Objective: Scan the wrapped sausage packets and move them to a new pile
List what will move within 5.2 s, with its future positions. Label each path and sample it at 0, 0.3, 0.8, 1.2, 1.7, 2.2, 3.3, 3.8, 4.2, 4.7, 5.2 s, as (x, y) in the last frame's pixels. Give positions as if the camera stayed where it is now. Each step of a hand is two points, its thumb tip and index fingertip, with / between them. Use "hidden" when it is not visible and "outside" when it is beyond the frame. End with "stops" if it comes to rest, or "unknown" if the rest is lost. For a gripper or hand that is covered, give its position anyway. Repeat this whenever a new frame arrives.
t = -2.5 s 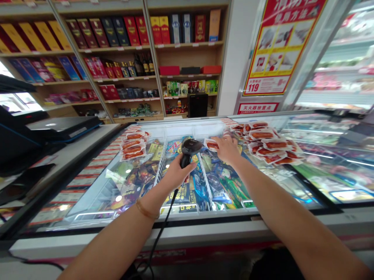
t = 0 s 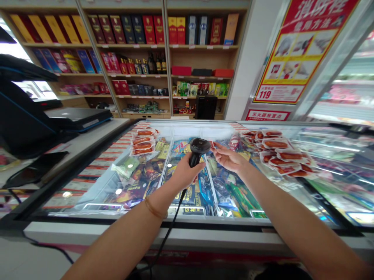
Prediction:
black handheld barcode scanner: (198, 151) (198, 150) (199, 150) (203, 151) (207, 154) (206, 153) (83, 149) (162, 143) (208, 154) (198, 151) (196, 152)
wrapped sausage packet: (214, 146) (214, 140) (214, 135) (225, 131) (228, 128) (228, 129) (141, 134) (146, 133) stops
wrapped sausage packet: hidden hidden hidden hidden hidden hidden hidden hidden hidden (281, 142) (232, 141)
left hand: (205, 163)/(199, 160) (207, 164)/(200, 160) (208, 164)/(200, 160) (211, 165)/(205, 161) (217, 168)/(211, 164) (215, 167)/(209, 165) (99, 148)/(95, 154) (174, 146)/(169, 148) (221, 162)/(212, 162) (210, 160)/(202, 160) (209, 158)/(201, 158)
right hand: (215, 152)/(214, 143) (216, 150)/(215, 141) (214, 148)/(218, 137) (218, 143)/(227, 133) (219, 143)/(230, 131) (219, 143)/(229, 132) (125, 135)/(130, 131) (191, 142)/(193, 137) (271, 140)/(266, 135) (274, 148)/(271, 141) (226, 145)/(225, 137)

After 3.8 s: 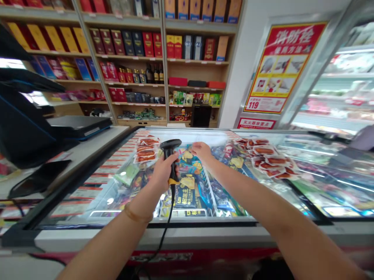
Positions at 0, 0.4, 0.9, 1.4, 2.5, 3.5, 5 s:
black handheld barcode scanner: (169, 151) (209, 160) (199, 157) (198, 158) (203, 161) (156, 148) (206, 159)
wrapped sausage packet: hidden hidden (266, 149) (227, 149) (222, 152) (182, 136) (155, 142)
left hand: (181, 153)/(176, 156) (220, 167)/(212, 167) (211, 166)/(203, 166) (210, 164)/(202, 164) (212, 170)/(207, 169) (168, 152)/(162, 154) (217, 166)/(209, 166)
right hand: (192, 149)/(193, 145) (261, 147)/(256, 143) (263, 154)/(261, 148) (223, 152)/(222, 145) (220, 158)/(220, 150) (184, 140)/(184, 135) unknown

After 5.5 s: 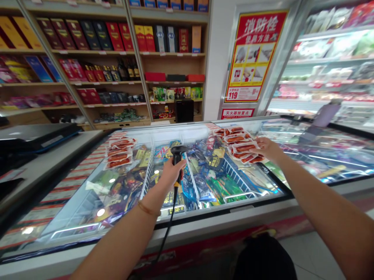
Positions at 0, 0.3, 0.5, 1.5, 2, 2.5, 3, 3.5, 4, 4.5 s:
black handheld barcode scanner: (178, 155) (177, 155) (177, 155) (179, 155) (180, 155) (179, 154) (183, 154) (178, 151) (113, 148) (81, 153)
wrapped sausage packet: hidden (236, 149) (225, 149) (194, 143) (194, 142) (195, 142) (195, 141) (196, 141) (139, 132) hidden
left hand: (188, 160)/(183, 160) (188, 160)/(182, 161) (187, 160)/(182, 161) (188, 162)/(183, 163) (188, 165)/(182, 164) (188, 164)/(183, 162) (191, 166)/(185, 164) (187, 160)/(183, 159) (127, 151)/(124, 154) (98, 155)/(95, 158)

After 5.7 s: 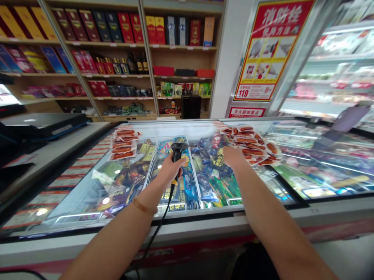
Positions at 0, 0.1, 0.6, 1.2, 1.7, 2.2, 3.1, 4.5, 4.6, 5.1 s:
black handheld barcode scanner: (178, 152) (178, 152) (177, 152) (182, 152) (186, 153) (180, 153) (79, 149) (174, 152) (174, 152) (181, 153)
wrapped sausage packet: hidden (226, 142) (199, 155) (205, 146) (206, 142) (204, 143) (110, 133) (126, 134) stops
wrapped sausage packet: (252, 152) (252, 152) (252, 152) (252, 152) (252, 152) (252, 152) (252, 152) (201, 151) (201, 151) (203, 146)
left hand: (188, 158)/(182, 158) (189, 159)/(183, 159) (187, 159)/(181, 159) (191, 162)/(186, 160) (194, 166)/(189, 163) (189, 161)/(184, 160) (96, 151)/(93, 153) (184, 160)/(178, 161) (184, 160)/(178, 160) (189, 165)/(185, 163)

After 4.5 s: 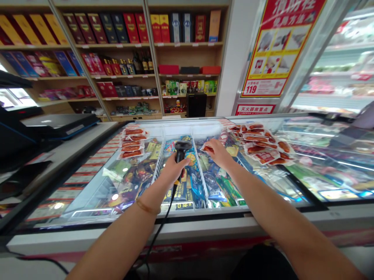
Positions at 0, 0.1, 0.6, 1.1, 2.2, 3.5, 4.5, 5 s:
black handheld barcode scanner: (181, 151) (181, 151) (189, 152) (190, 153) (98, 146) (181, 151) (178, 151) (178, 151)
wrapped sausage packet: (209, 149) (209, 149) (211, 144) (210, 142) (142, 135) (128, 142) stops
wrapped sausage packet: hidden hidden hidden hidden hidden (259, 147) (255, 148) (247, 147)
left hand: (192, 159)/(185, 159) (192, 159)/(185, 159) (197, 164)/(192, 161) (198, 165)/(193, 162) (114, 149)/(109, 153) (192, 157)/(186, 157) stops
right hand: (210, 150)/(206, 144) (211, 149)/(209, 142) (216, 149)/(214, 143) (215, 147)/(213, 140) (152, 140)/(149, 131) (249, 153)/(249, 148) (243, 153)/(245, 147) (245, 153)/(242, 150)

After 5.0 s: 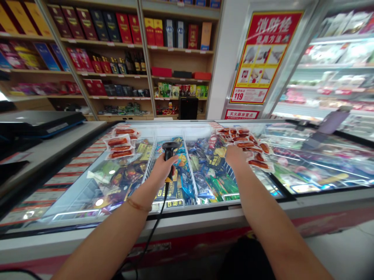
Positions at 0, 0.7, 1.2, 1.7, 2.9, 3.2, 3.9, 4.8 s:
black handheld barcode scanner: (169, 151) (169, 150) (170, 150) (171, 150) (177, 150) (181, 151) (182, 151) (52, 150)
wrapped sausage packet: (233, 148) (192, 156) (193, 156) (194, 155) (201, 143) (202, 142) (202, 143) (115, 134)
left hand: (180, 156)/(174, 157) (180, 156)/(174, 157) (181, 156)/(175, 157) (181, 157)/(175, 158) (186, 160)/(181, 159) (186, 163)/(183, 160) (189, 164)/(183, 163) (73, 153)/(69, 156)
right hand: (231, 153)/(229, 151) (203, 159)/(199, 156) (207, 153)/(205, 149) (204, 154)/(197, 148) (205, 149)/(202, 138) (206, 148)/(204, 136) (205, 148)/(204, 137) (126, 138)/(127, 133)

